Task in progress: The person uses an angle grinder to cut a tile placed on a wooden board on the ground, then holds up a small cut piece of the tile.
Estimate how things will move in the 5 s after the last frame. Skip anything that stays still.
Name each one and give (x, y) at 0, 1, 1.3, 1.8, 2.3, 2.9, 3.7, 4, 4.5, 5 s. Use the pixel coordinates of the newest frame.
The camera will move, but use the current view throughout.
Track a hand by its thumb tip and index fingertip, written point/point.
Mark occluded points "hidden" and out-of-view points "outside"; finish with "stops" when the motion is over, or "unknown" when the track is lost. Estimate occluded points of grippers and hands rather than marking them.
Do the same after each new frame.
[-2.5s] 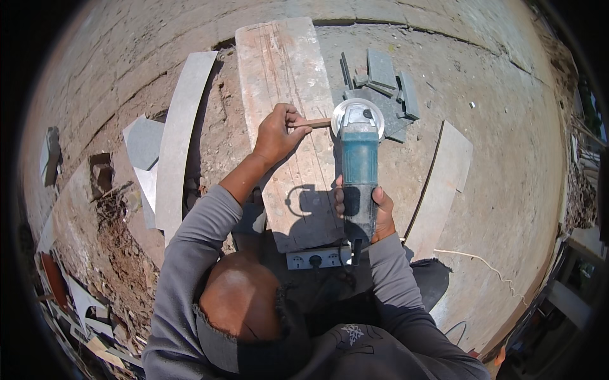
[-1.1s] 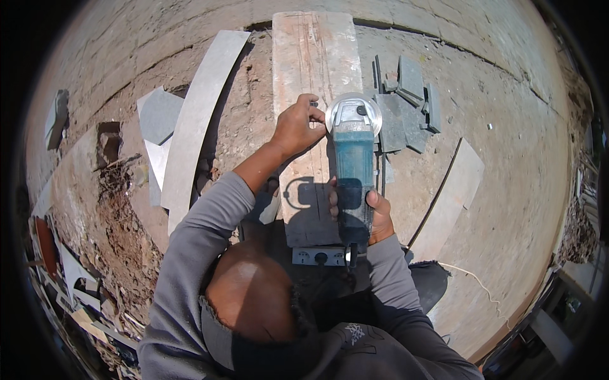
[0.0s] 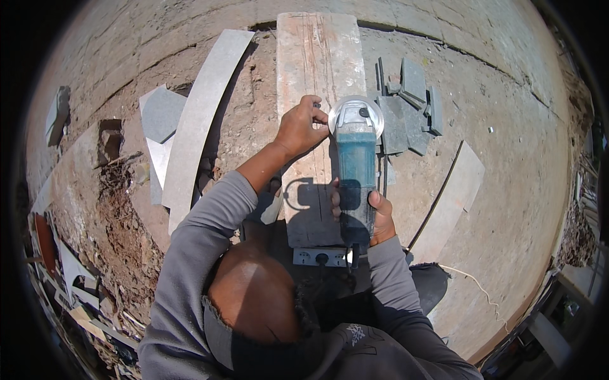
teal angle grinder: (357, 164) (382, 169) (393, 171) (403, 174) (403, 174) (399, 171) (381, 163) (379, 163) (370, 164) (366, 164)
small rectangular tile piece: (325, 119) (340, 123) (342, 122) (339, 115) (341, 116) (344, 116) (339, 119) stops
left hand: (327, 128)/(318, 102) (328, 128)/(316, 103) (328, 128)/(318, 105) (306, 106)/(307, 92) (332, 127)/(332, 106) (337, 123)/(336, 114) (332, 126)/(321, 101) (331, 125)/(321, 101) stops
right hand: (376, 194)/(335, 182) (405, 195)/(359, 182) (415, 196)/(371, 180) (423, 199)/(381, 181) (420, 200)/(381, 181) (415, 197)/(375, 180) (403, 188)/(358, 174) (401, 189)/(356, 176) (390, 189)/(348, 178) (387, 189)/(346, 178)

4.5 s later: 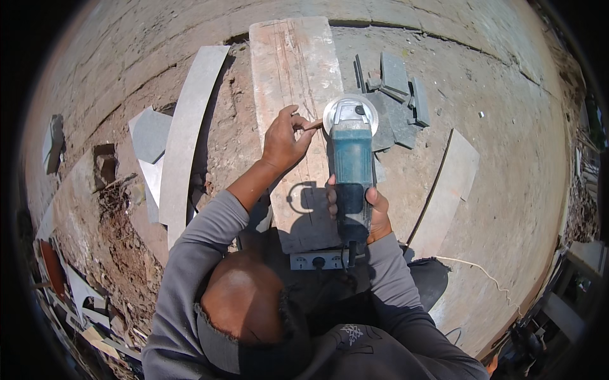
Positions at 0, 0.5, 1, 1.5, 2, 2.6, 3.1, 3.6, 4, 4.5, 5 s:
teal angle grinder: (352, 164) (349, 165) (358, 164) (370, 162) (357, 164) (363, 163) (366, 163) (355, 165) (345, 167) (354, 164) (369, 161)
right hand: (375, 187)/(333, 180) (371, 188)/(331, 181) (380, 187)/(338, 178) (394, 185)/(350, 173) (382, 190)/(337, 179) (386, 186)/(344, 177) (390, 186)/(345, 177) (378, 191)/(336, 182) (368, 196)/(326, 185) (374, 189)/(334, 181) (392, 182)/(348, 172)

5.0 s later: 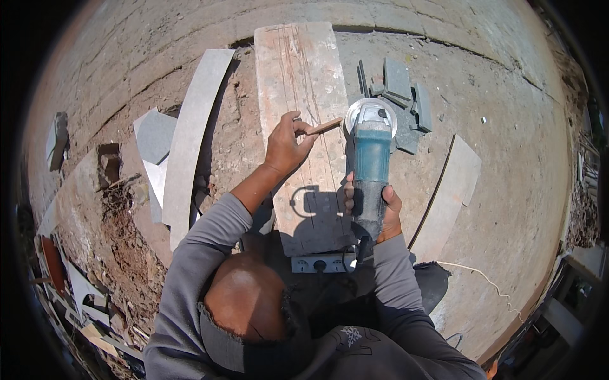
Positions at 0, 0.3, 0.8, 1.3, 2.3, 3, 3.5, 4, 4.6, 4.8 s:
teal angle grinder: (371, 166) (374, 166) (345, 173) (340, 173) (368, 166) (357, 168) (370, 164) (390, 170) (395, 178) (396, 179)
small rectangular tile piece: (325, 126) (324, 126) (313, 132) (312, 132) (324, 126) (321, 129) (324, 126) (322, 133) stops
left hand: (313, 136)/(298, 114) (311, 136)/(297, 113) (310, 137)/(294, 113) (309, 137)/(294, 112) (311, 137)/(293, 114) (310, 137)/(292, 113) (309, 138)/(292, 114) (305, 153)/(292, 121) (298, 151)/(293, 124) (298, 150)/(292, 125)
right hand: (394, 188)/(350, 177) (397, 192)/(352, 178) (364, 202)/(328, 192) (358, 201)/(325, 192) (392, 187)/(347, 177) (379, 192)/(338, 184) (392, 187)/(350, 176) (411, 193)/(369, 177) (416, 202)/(373, 184) (416, 203)/(374, 185)

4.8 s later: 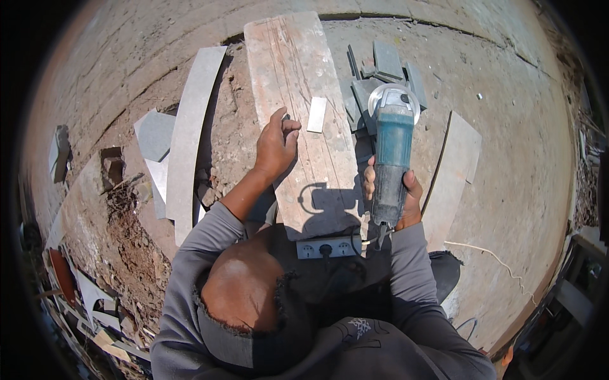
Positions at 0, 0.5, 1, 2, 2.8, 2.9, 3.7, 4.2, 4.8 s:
teal angle grinder: (392, 151) (390, 151) (385, 151) (366, 150) (356, 146) (356, 146) (366, 154) (359, 151) (365, 154)
left hand: (294, 134)/(286, 110) (294, 123)/(288, 103) (327, 119)/(306, 101) (322, 120)/(313, 101) stops
right hand: (415, 173)/(371, 160) (413, 175)/(371, 161) (407, 175)/(365, 162) (396, 180)/(344, 167) (385, 175)/(334, 166) (386, 175)/(334, 166) (395, 182)/(344, 172) (390, 179)/(338, 169) (395, 183)/(344, 173)

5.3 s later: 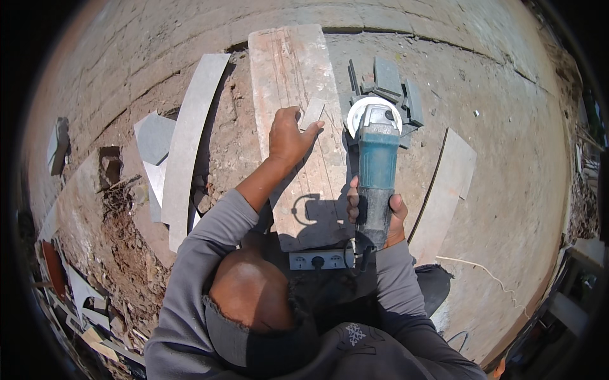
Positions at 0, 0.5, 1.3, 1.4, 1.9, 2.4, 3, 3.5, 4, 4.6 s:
teal angle grinder: (377, 169) (376, 168) (370, 167) (368, 167) (357, 165) (356, 164) (366, 163) (365, 163) (364, 163) (383, 162)
small rectangular tile piece: (312, 114) (314, 110) (327, 123) (327, 123) (323, 128) (322, 128) (326, 128) (326, 127) (324, 126) (313, 117)
left hand: (316, 126)/(297, 113) (316, 118)/(303, 104) (319, 131)/(316, 124) (319, 131)/(317, 124) (320, 132)/(317, 126) (319, 132)/(318, 126) (318, 133)/(316, 126) (319, 132)/(316, 125) (317, 133)/(315, 125) (305, 122)/(299, 114)
right hand: (404, 198)/(354, 182) (402, 197)/(353, 181) (397, 197)/(347, 183) (395, 196)/(345, 182) (387, 193)/(336, 181) (384, 191)/(335, 182) (394, 189)/(344, 178) (393, 191)/(343, 179) (391, 190)/(342, 180) (410, 187)/(362, 174)

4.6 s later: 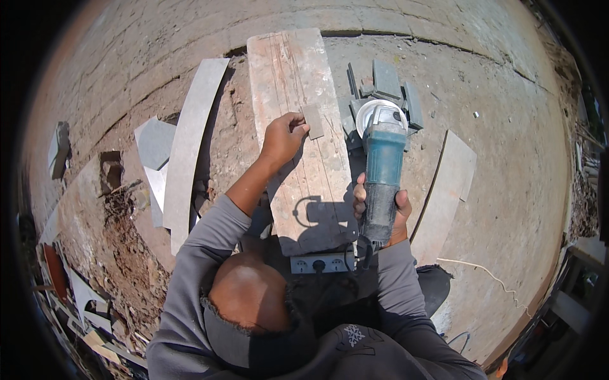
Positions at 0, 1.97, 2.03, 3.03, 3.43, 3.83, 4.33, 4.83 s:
teal angle grinder: (383, 167) (403, 171) (407, 173) (417, 186) (416, 189) (413, 191) stops
left hand: (305, 127)/(299, 119) (363, 198)/(354, 172) (353, 170)/(340, 146) (315, 123)/(300, 100) (312, 124)/(321, 106) (293, 109)/(314, 96) (290, 109)/(315, 95) (301, 113)/(315, 94)
right hand: (410, 192)/(362, 178) (407, 176)/(383, 176) (408, 178)/(387, 178) (395, 196)/(406, 201) (394, 201)/(414, 207) (391, 202)/(415, 208) (389, 202)/(412, 208) (386, 202)/(409, 207)

